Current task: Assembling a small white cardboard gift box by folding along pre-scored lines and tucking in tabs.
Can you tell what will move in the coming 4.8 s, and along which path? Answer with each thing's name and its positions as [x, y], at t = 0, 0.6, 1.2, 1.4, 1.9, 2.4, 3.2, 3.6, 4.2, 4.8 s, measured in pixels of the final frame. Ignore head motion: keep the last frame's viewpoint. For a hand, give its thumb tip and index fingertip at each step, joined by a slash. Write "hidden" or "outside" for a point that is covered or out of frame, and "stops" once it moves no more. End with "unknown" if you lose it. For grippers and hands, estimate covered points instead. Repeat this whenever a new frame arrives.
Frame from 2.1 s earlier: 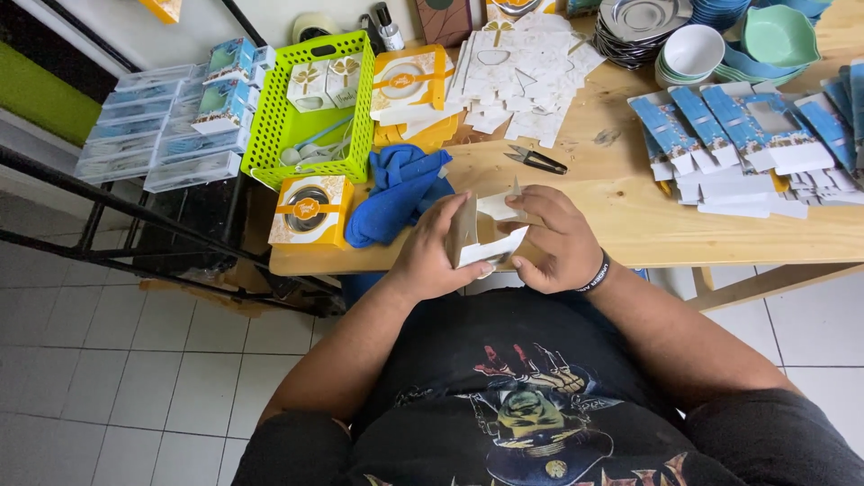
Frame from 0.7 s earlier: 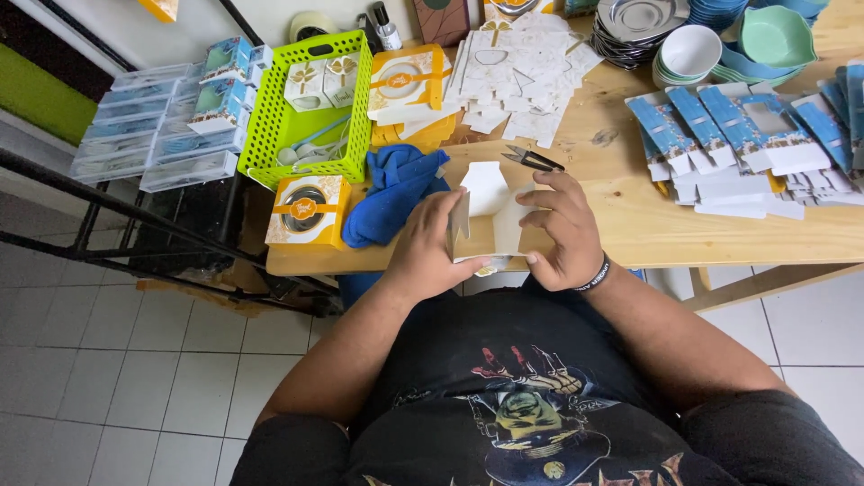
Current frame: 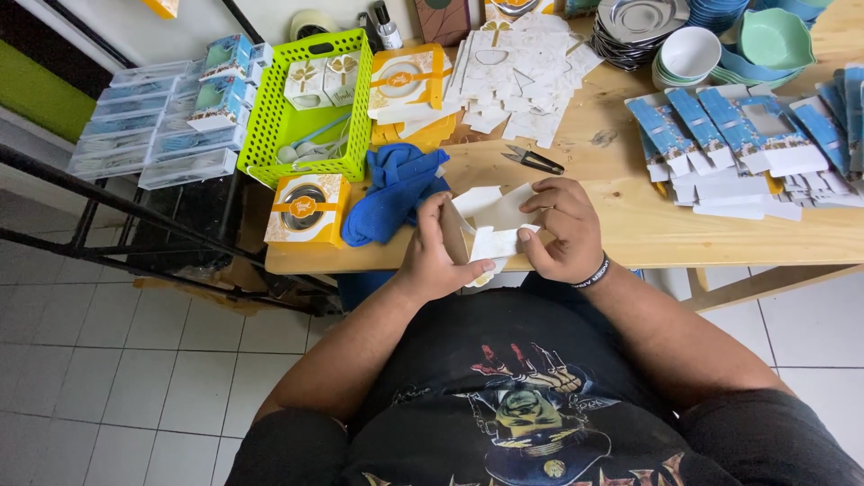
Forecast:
small white cardboard gift box: [489, 232] [497, 237] [492, 230] [491, 227] [495, 215] [490, 202] [492, 213] stops
left hand: [494, 264]/[445, 196] [504, 271]/[467, 204] [487, 253]/[457, 173] [486, 251]/[462, 171] [512, 256]/[472, 195] [493, 245]/[476, 209] [485, 247]/[484, 237] [486, 247]/[486, 239] [493, 249]/[493, 249] [493, 250]/[492, 250]
right hand: [520, 229]/[534, 234] [506, 224]/[522, 202] [512, 244]/[497, 202] [514, 251]/[493, 192] [502, 258]/[505, 179] [515, 228]/[503, 190] [515, 220]/[533, 220] stops

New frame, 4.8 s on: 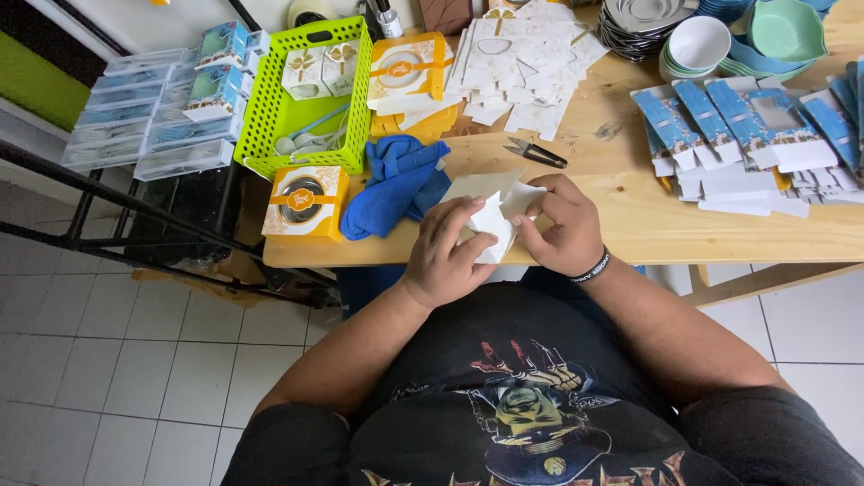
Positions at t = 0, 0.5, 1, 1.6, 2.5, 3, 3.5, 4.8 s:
small white cardboard gift box: [491, 213] [488, 214] [487, 212] [486, 212] [486, 213] [484, 209] [473, 162] [487, 113]
left hand: [495, 245]/[493, 245] [487, 245]/[486, 242] [487, 246]/[482, 238] [483, 249]/[483, 235] [492, 252]/[494, 229] [498, 253]/[507, 227] [480, 197]/[450, 160] [476, 145]/[451, 81]
right hand: [519, 213]/[535, 222] [516, 211]/[514, 213] [509, 213]/[512, 212] [511, 209]/[506, 211] [505, 214]/[503, 213] [506, 224]/[503, 223] [507, 177]/[541, 107] [504, 145]/[495, 103]

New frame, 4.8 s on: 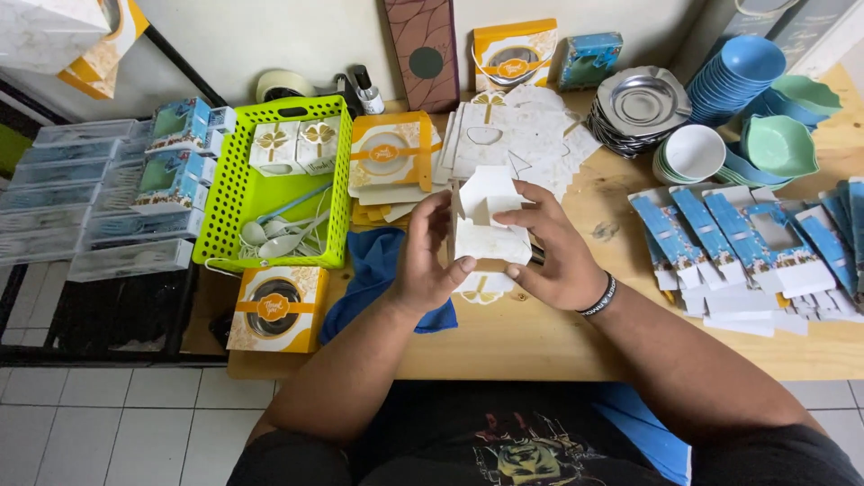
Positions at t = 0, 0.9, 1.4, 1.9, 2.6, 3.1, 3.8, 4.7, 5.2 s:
small white cardboard gift box: [489, 229] [490, 236] [490, 243] [485, 247] [473, 239] [472, 226] [472, 230] stops
left hand: [478, 265]/[448, 190] [488, 263]/[439, 205] [487, 271]/[455, 211] [475, 264]/[458, 246] [457, 241]/[437, 234] [468, 239]/[439, 218] [465, 235]/[435, 233] [454, 233]/[434, 225] [454, 239]/[438, 238]
right hand: [508, 266]/[498, 219] [511, 270]/[507, 223] [495, 281]/[487, 240] [493, 284]/[482, 244] [492, 267]/[477, 243] [496, 255]/[485, 231] [497, 255]/[484, 238] [479, 270]/[483, 241] [483, 274]/[486, 252]

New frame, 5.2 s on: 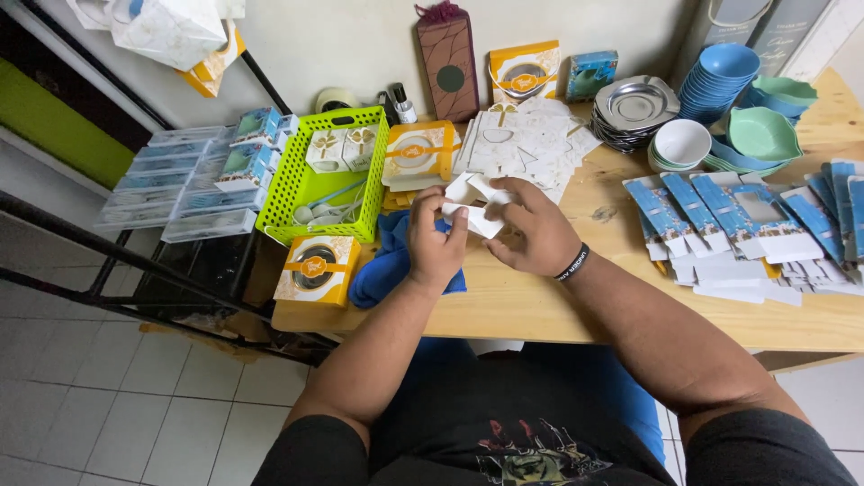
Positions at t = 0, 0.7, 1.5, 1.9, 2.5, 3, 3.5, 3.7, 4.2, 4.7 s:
small white cardboard gift box: [474, 204] [472, 211] [479, 204] [485, 188] [486, 189] [486, 191] [484, 214] [485, 233] [467, 209] [485, 229]
left hand: [462, 207]/[449, 205] [463, 214]/[444, 218] [475, 275]/[458, 249] [488, 346]/[493, 349] [494, 357]/[498, 359] [495, 357]/[497, 359] [477, 368]/[478, 357] [447, 336]/[438, 254] [483, 237]/[429, 191] [450, 234]/[443, 187]
right hand: [487, 239]/[489, 218] [487, 240]/[491, 220] [488, 233]/[496, 213] [488, 216]/[500, 196] [491, 216]/[501, 195] [491, 220]/[501, 197] [494, 236]/[502, 207] [500, 249]/[498, 213] [479, 248]/[493, 171] [494, 256]/[479, 193]

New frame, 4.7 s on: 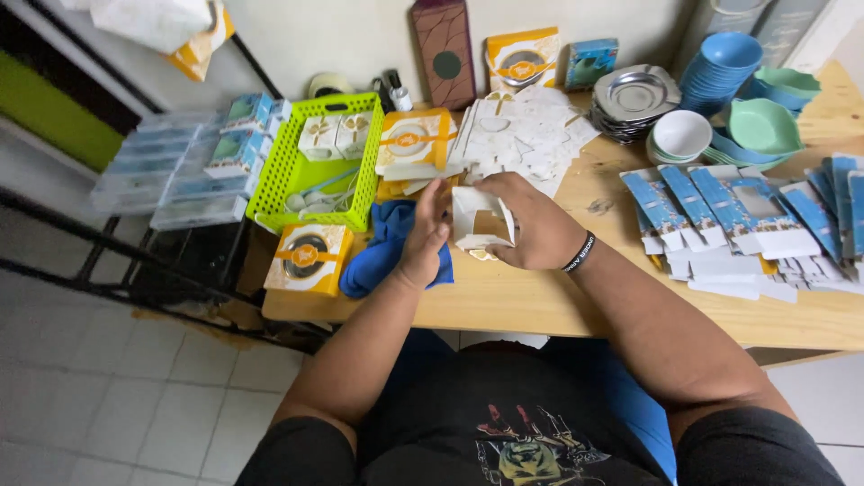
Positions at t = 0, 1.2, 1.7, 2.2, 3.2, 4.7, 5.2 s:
left hand: [444, 225]/[438, 176] [465, 223]/[448, 199] [467, 223]/[449, 200] [468, 223]/[448, 201] [473, 219]/[455, 197] [470, 210]/[452, 189] [450, 202]/[449, 192]
right hand: [489, 248]/[474, 183] [484, 233]/[464, 218] [489, 226]/[477, 219] [500, 216]/[480, 207] [509, 219]/[498, 213] [504, 216]/[497, 205] [490, 228]/[490, 203]

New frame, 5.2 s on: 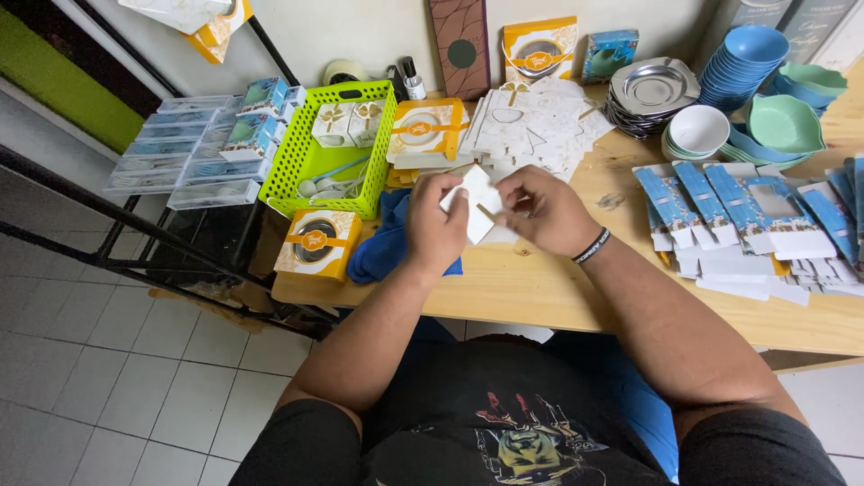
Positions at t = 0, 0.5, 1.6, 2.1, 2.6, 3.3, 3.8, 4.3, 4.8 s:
small white cardboard gift box: [477, 205] [474, 206] [485, 219] [482, 227] [482, 227] [487, 224] [483, 227] stops
left hand: [459, 191]/[459, 182] [479, 202]/[457, 173] [481, 249]/[469, 204] [488, 252]/[473, 212] [487, 253]/[474, 213] [484, 250]/[473, 207] [486, 254]/[473, 205] [490, 264]/[483, 222] [487, 257]/[477, 215]
right hand: [498, 219]/[499, 194] [498, 212]/[494, 193] [497, 218]/[497, 197] [491, 221]/[496, 211] [497, 206]/[496, 207] [506, 197]/[506, 201] [492, 221]/[491, 206] [502, 200]/[507, 201] [507, 207]/[495, 212]

